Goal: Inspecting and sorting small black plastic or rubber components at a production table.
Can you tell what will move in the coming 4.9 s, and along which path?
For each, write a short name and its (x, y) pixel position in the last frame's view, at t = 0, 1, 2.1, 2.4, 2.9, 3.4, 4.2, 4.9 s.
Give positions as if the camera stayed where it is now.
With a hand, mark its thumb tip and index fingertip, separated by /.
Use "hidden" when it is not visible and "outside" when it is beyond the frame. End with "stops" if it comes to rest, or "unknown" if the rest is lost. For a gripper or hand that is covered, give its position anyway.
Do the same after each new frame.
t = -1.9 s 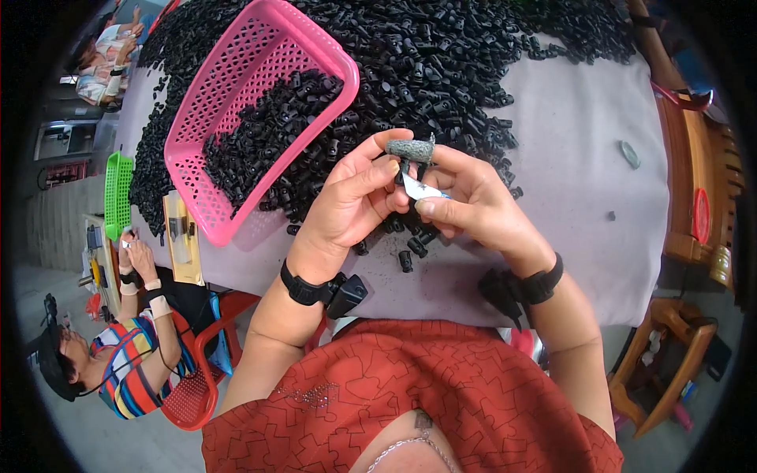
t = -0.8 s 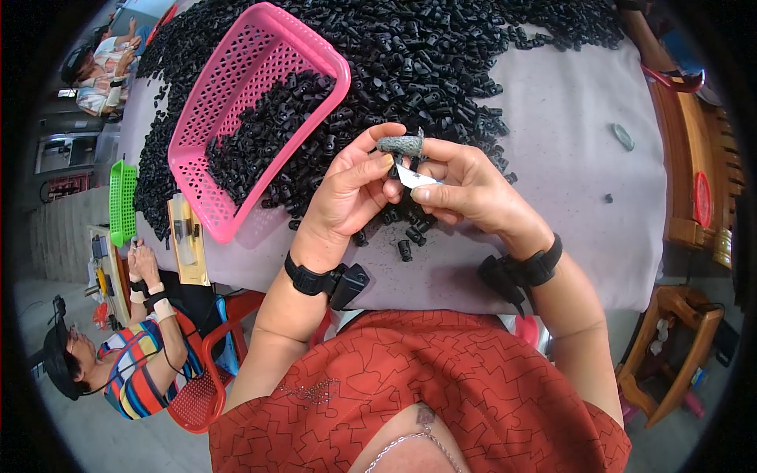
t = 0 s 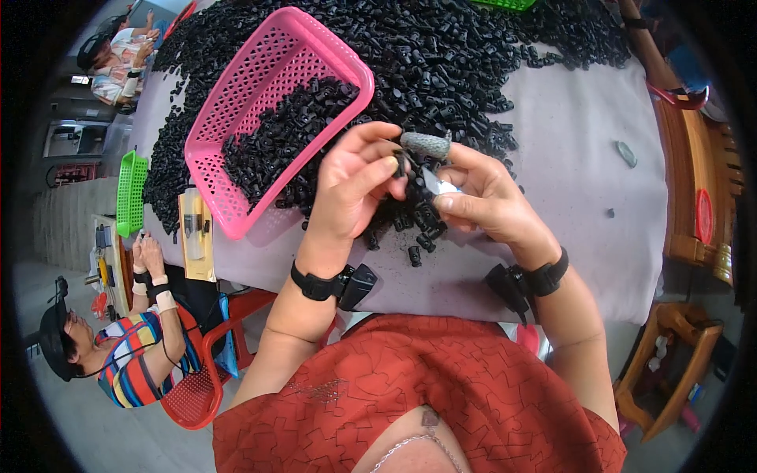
small metal trimming knife: (445, 189) (447, 168) (434, 189) (434, 189) (434, 189) (435, 192) (436, 189) (448, 166)
small black rubber component: hidden (393, 159) (413, 169) (413, 170) (414, 170) (414, 171) (414, 172) (320, 138)
left hand: (386, 158)/(392, 129) (397, 168)/(396, 151) (405, 162)/(414, 135) (405, 165)/(417, 138) (407, 164)/(420, 138) (407, 162)/(419, 136) (405, 162)/(421, 139) (325, 142)/(310, 126)
right hand: (438, 196)/(412, 155) (440, 170)/(431, 165) (430, 196)/(409, 156) (430, 196)/(407, 161) (431, 195)/(409, 160) (431, 199)/(406, 157) (433, 195)/(407, 158) (445, 168)/(423, 147)

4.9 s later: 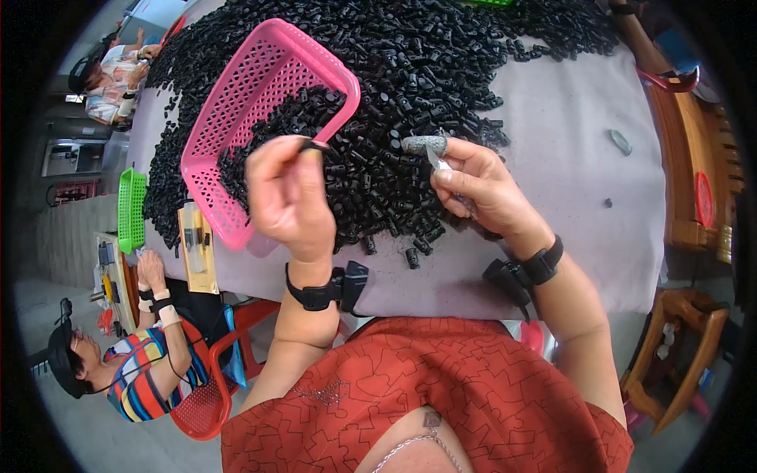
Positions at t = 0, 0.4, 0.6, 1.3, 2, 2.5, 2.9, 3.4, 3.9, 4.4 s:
small metal trimming knife: (441, 167) (440, 166) (440, 166) (440, 167) (438, 173) (430, 189) (430, 188) (430, 186) (432, 176) (430, 187)
small black rubber component: hidden hidden (396, 140) (402, 154) (401, 159) (409, 167) stops
left hand: (316, 150)/(300, 135) (386, 151)/(384, 133) (398, 153)/(396, 133) (398, 157)/(397, 146) (391, 155)/(401, 138) (399, 161)/(407, 132) (400, 164)/(411, 137) stops
right hand: (437, 168)/(415, 149) (435, 168)/(416, 152) (436, 168)/(415, 153) (434, 170)/(416, 156) (432, 173)/(415, 140) (425, 190)/(406, 165) (425, 189)/(409, 174) (424, 188)/(409, 172) (426, 181)/(407, 170) (426, 190)/(403, 163)

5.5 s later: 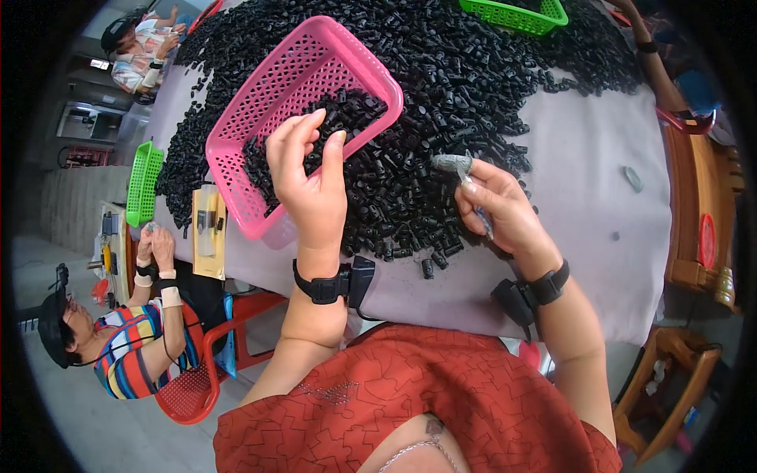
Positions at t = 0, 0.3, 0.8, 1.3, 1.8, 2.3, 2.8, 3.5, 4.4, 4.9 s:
small metal trimming knife: (468, 186) (471, 184) (463, 184) (461, 196) (455, 199) (455, 202) (455, 204) (459, 192) (459, 197) (472, 184)
small black rubber component: hidden hidden (419, 172) (420, 166) (432, 177) (439, 188) (439, 189) (440, 190) (441, 191) (410, 160)
left hand: (334, 134)/(324, 118) (419, 169)/(422, 155) (421, 177)/(423, 163) (410, 158)/(416, 150) (421, 169)/(429, 152) (430, 177)/(442, 160) (429, 177)/(443, 161) (432, 181)/(444, 162) (433, 180)/(447, 160) (406, 164)/(411, 143)
right hand: (465, 180)/(444, 167) (466, 180)/(448, 171) (455, 188)/(441, 175) (453, 203)/(440, 187) (451, 203)/(437, 169) (452, 205)/(433, 176) (450, 207)/(433, 178) (452, 196)/(435, 183) (451, 202)/(434, 183) (468, 180)/(447, 164)

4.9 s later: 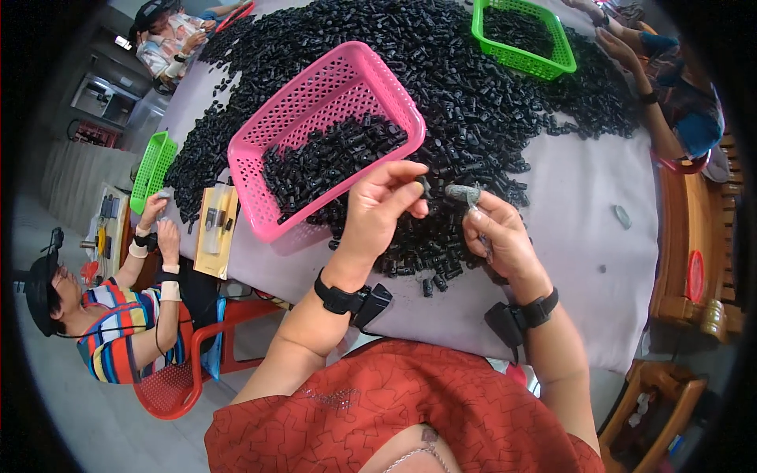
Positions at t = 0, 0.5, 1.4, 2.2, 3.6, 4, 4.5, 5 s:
small metal trimming knife: (475, 213) (473, 215) (465, 277) (451, 314) (454, 303) (484, 277) (491, 273) (490, 272)
small black rubber component: (423, 186) (458, 219) (427, 265) (429, 289) (436, 285) (362, 202) hidden hidden
left hand: (420, 189)/(426, 171) (452, 215)/(456, 186) (415, 262)/(432, 238) (416, 285)/(440, 251) (427, 280)/(441, 249) (349, 204)/(355, 177) (430, 205)/(431, 191) (430, 215)/(436, 204)
right hand: (473, 208)/(455, 193) (463, 218)/(455, 201) (454, 285)/(442, 235) (443, 325)/(433, 290) (446, 314)/(433, 272) (475, 286)/(461, 246) (484, 274)/(472, 254) (483, 274)/(471, 252)

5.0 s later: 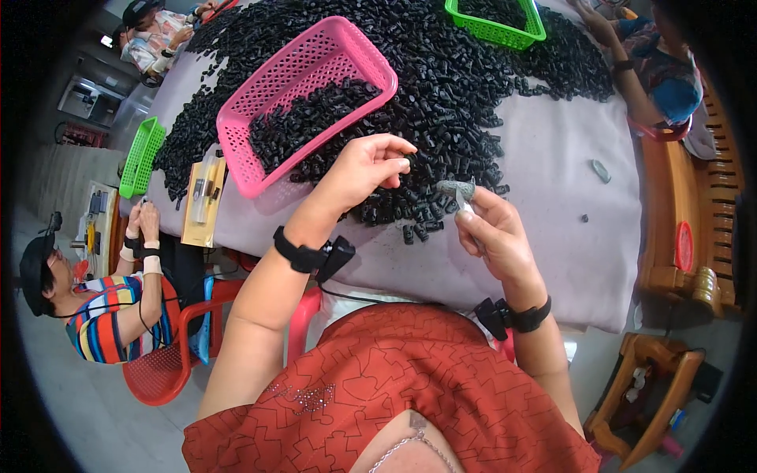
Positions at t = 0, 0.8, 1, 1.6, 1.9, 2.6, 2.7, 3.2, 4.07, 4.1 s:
small metal trimming knife: (466, 209) (424, 227) (428, 226) (429, 217) (425, 225) (440, 211) (439, 212) (431, 222) stops
small black rubber component: (410, 157) (408, 206) (409, 209) (410, 212) (409, 210) (406, 203) (404, 202) (393, 198) (409, 213) (409, 213)
left hand: (405, 164)/(411, 155) (395, 197)/(409, 199) (396, 199)/(409, 200) (398, 202)/(410, 205) (399, 199)/(413, 202) (393, 199)/(405, 196) (392, 197)/(405, 191) (385, 191)/(397, 176) (399, 201)/(418, 188) (399, 200)/(418, 188)
right hand: (459, 210)/(446, 192) (418, 234)/(407, 188) (422, 234)/(408, 191) (422, 226)/(407, 195) (422, 229)/(406, 197) (432, 218)/(419, 197) (431, 219)/(418, 200) (425, 232)/(411, 207) stops

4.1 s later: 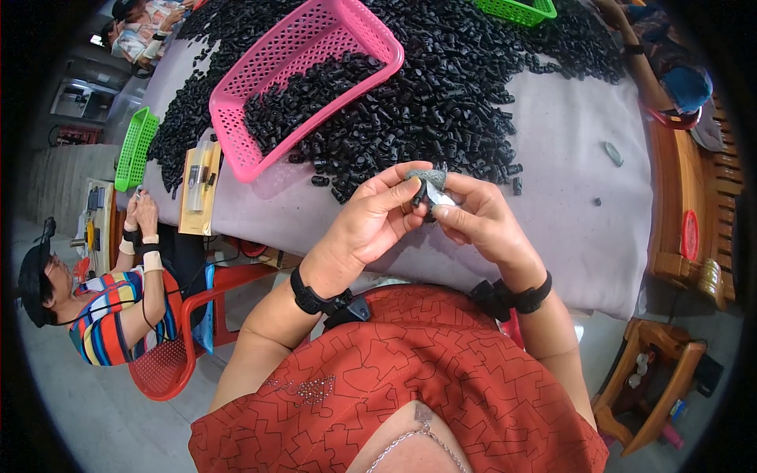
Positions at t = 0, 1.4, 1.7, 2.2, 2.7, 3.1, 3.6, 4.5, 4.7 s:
small metal trimming knife: (442, 200) (475, 188) (467, 192) (467, 169) (459, 154) (442, 178) (442, 183) (436, 183) (435, 194)
small black rubber component: hidden hidden hidden hidden (434, 149) (433, 161) (422, 165) (413, 174) (413, 172)
left hand: (409, 180)/(428, 167) (427, 204)/(428, 186) (434, 199)/(431, 184) (441, 193)/(441, 185) (433, 174)/(427, 166) (423, 154)/(433, 153) (410, 158)/(419, 146) (401, 162)/(417, 148) (402, 161)/(418, 146)
right hand: (436, 209)/(422, 190) (469, 188)/(456, 169) (460, 196)/(449, 180) (462, 175)/(447, 156) (453, 162)/(440, 140) (433, 186)/(424, 142) (436, 194)/(421, 152) (431, 194)/(411, 156) (431, 201)/(411, 164)

